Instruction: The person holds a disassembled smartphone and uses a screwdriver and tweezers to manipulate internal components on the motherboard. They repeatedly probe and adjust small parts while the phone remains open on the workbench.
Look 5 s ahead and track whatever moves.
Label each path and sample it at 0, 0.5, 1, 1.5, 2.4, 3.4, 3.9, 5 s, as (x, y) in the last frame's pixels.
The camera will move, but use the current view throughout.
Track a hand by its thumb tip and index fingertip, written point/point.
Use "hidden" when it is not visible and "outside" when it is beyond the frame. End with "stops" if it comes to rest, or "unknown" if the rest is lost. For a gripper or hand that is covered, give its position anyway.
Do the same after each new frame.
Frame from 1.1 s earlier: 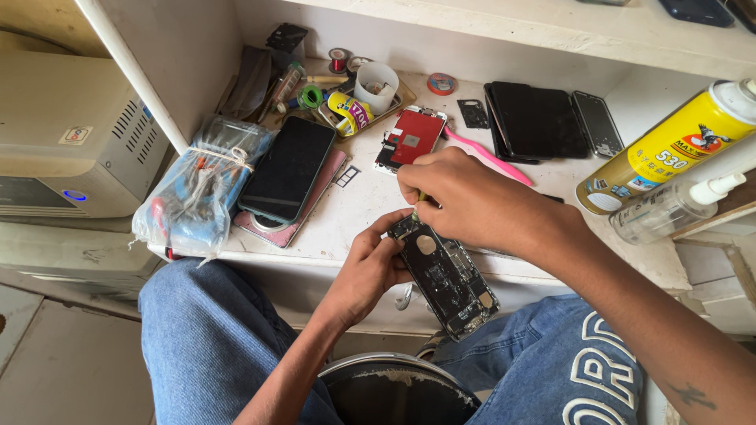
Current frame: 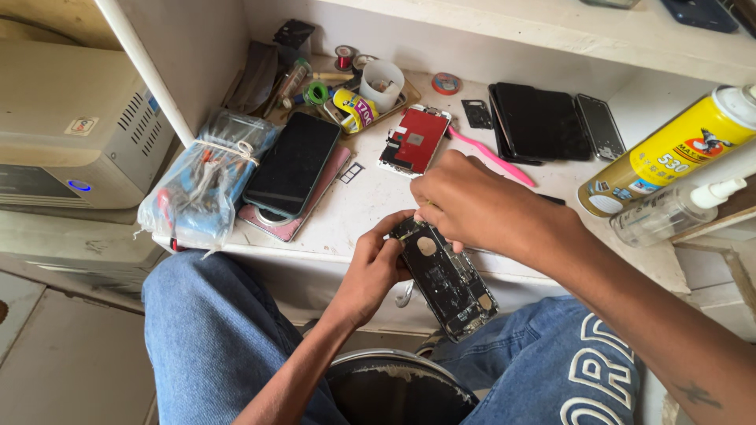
open black smartphone chassis: (443, 277) (444, 283) (445, 281) (446, 284) (449, 259) (452, 251) (448, 253) (455, 258)
yellow-green screwdriver: (418, 214) (417, 211) (416, 209) (417, 222) (524, 204) (515, 207) stops
metal tweezers: hidden hidden (499, 256) (499, 256) (499, 256) (471, 254) (458, 254) (453, 256)
left hand: (401, 242)/(418, 216) (397, 246)/(410, 219) (398, 244)/(413, 219) (399, 245)/(413, 220) (401, 234)/(419, 208) (400, 217)/(421, 208) (403, 214)/(429, 206) (409, 217)/(435, 218)
right hand: (418, 209)/(435, 216) (411, 217)/(444, 232) (422, 209)/(421, 208) (408, 205)/(443, 230) (531, 214)/(528, 198) (535, 225)/(537, 219) (459, 271)/(458, 249) (456, 265)/(462, 258)

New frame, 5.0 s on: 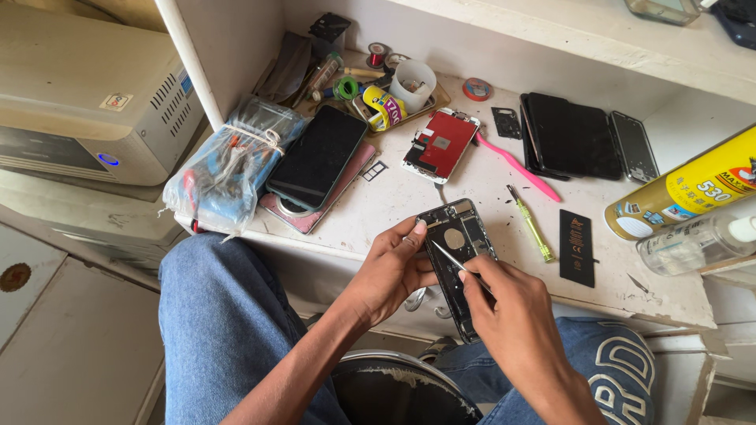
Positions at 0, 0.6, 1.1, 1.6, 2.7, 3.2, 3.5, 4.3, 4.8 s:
metal tweezers: (462, 268) (459, 260) (456, 261) (457, 263) (455, 251) (457, 260) (457, 260) (465, 260) (466, 255)
right hand: (464, 277)/(470, 270) (458, 268)/(470, 268) (456, 268)/(466, 268) (454, 267)/(464, 268) (470, 262)/(452, 272) (471, 264)/(454, 277) (474, 269)/(459, 281) (465, 269)/(470, 258) (470, 266)/(471, 262)

